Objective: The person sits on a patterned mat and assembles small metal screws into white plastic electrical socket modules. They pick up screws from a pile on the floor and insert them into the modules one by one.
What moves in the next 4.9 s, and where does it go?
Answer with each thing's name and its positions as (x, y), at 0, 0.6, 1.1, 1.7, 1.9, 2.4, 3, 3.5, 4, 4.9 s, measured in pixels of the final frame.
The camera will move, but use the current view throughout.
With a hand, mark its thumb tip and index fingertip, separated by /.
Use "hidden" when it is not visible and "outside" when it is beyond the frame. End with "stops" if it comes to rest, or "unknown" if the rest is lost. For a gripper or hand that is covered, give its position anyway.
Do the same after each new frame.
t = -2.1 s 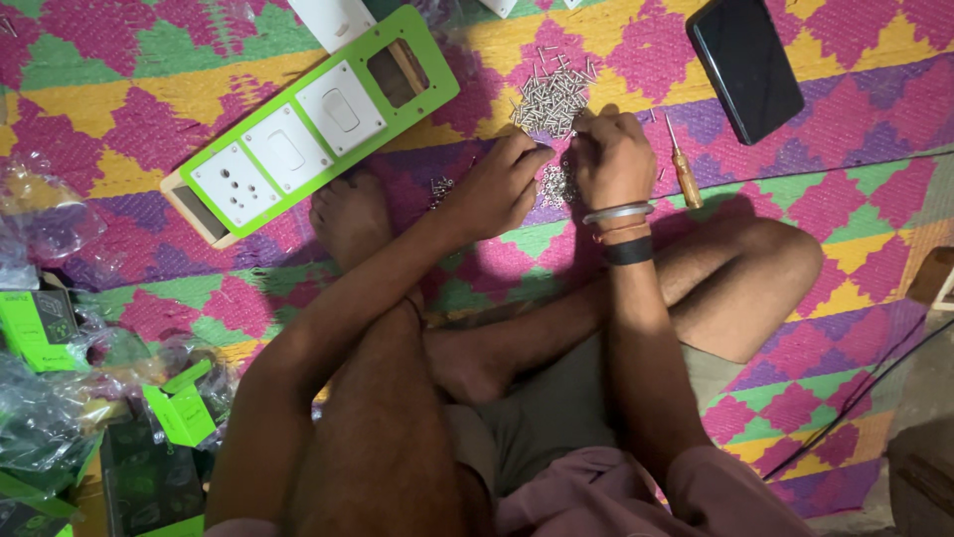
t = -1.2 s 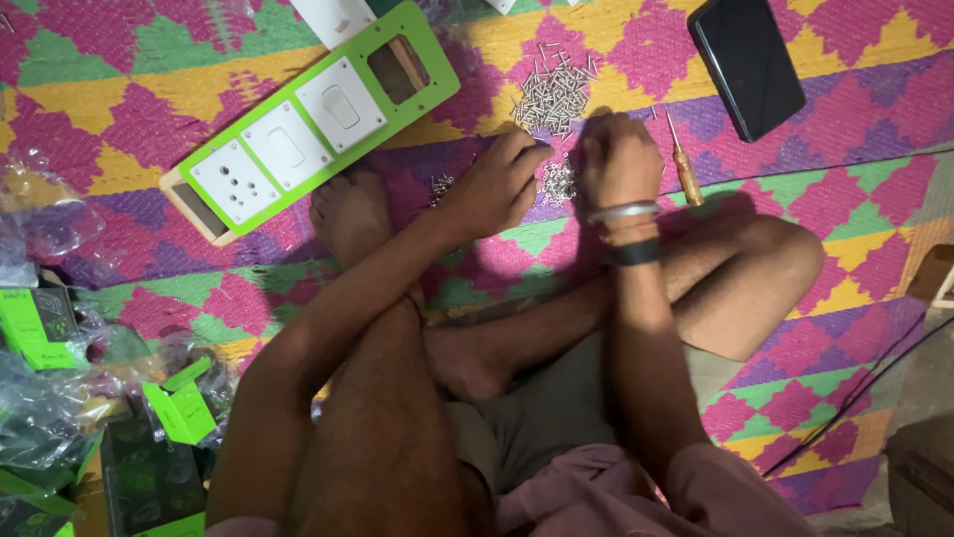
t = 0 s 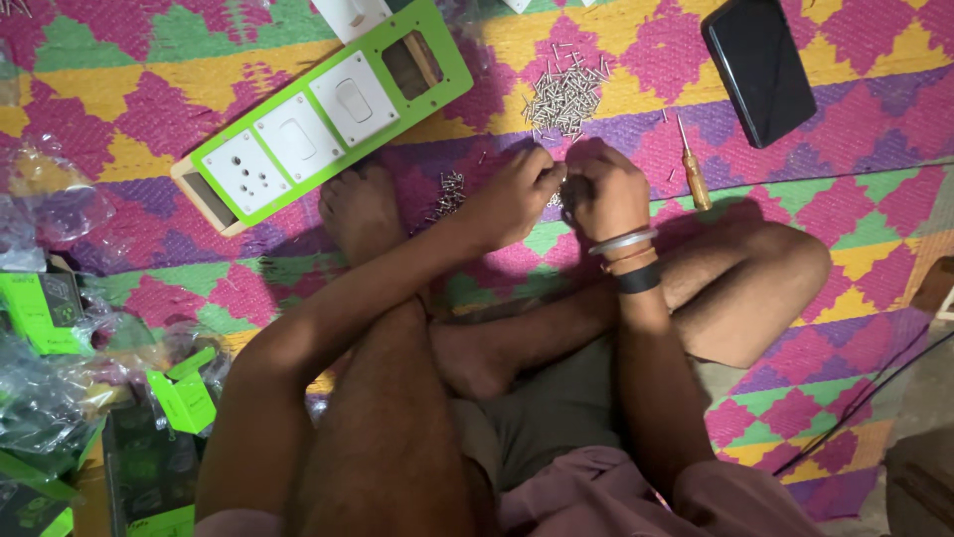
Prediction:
left hand: (546, 194)/(565, 165) (549, 213)/(561, 169) (541, 198)/(555, 164) (450, 189)/(445, 168) (441, 230)/(430, 217) (423, 223)/(406, 216) (425, 211)/(402, 201) (470, 224)/(451, 192) (459, 207)/(454, 190) (482, 166)/(478, 184)
right hand: (577, 174)/(570, 164) (604, 190)/(609, 170) (591, 198)/(600, 177) (506, 178)/(500, 163) (498, 181)/(483, 148) (483, 189)/(473, 176) (468, 174)/(471, 168) (529, 179)/(524, 154) (499, 173)/(502, 163) (493, 187)/(490, 184)

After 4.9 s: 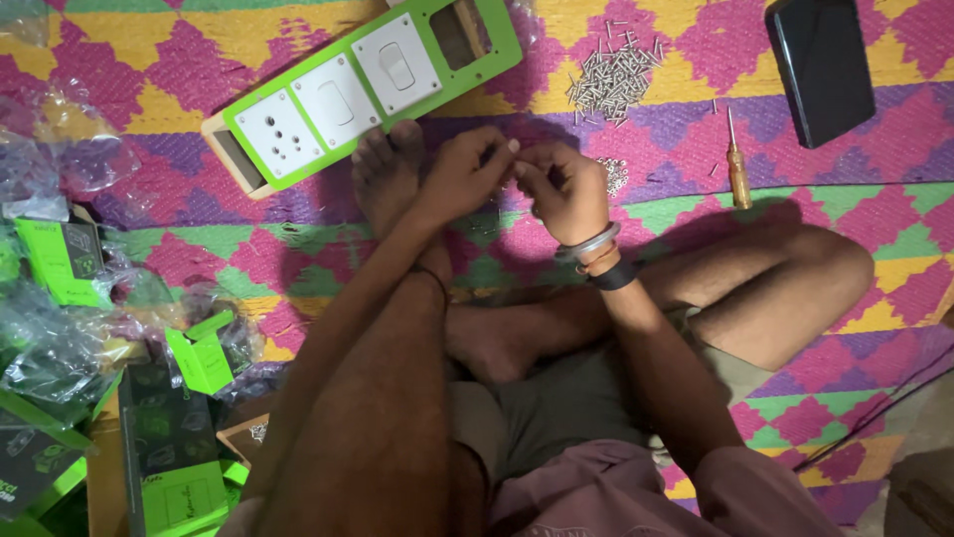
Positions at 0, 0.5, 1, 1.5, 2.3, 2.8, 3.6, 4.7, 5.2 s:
left hand: (510, 144)/(503, 163) (502, 125)/(512, 154) (488, 108)/(498, 128) (519, 143)/(519, 151) (506, 129)/(518, 148) (478, 108)/(495, 124) (501, 113)/(505, 129) (517, 146)/(514, 156) (522, 160)/(518, 150)
right hand: (519, 168)/(517, 164) (533, 154)/(529, 154) (517, 174)/(509, 159) (536, 157)/(541, 154) (531, 151)/(526, 153) (564, 145)/(561, 136) (521, 169)/(520, 157) (532, 154)/(534, 145) (537, 150)/(530, 156)

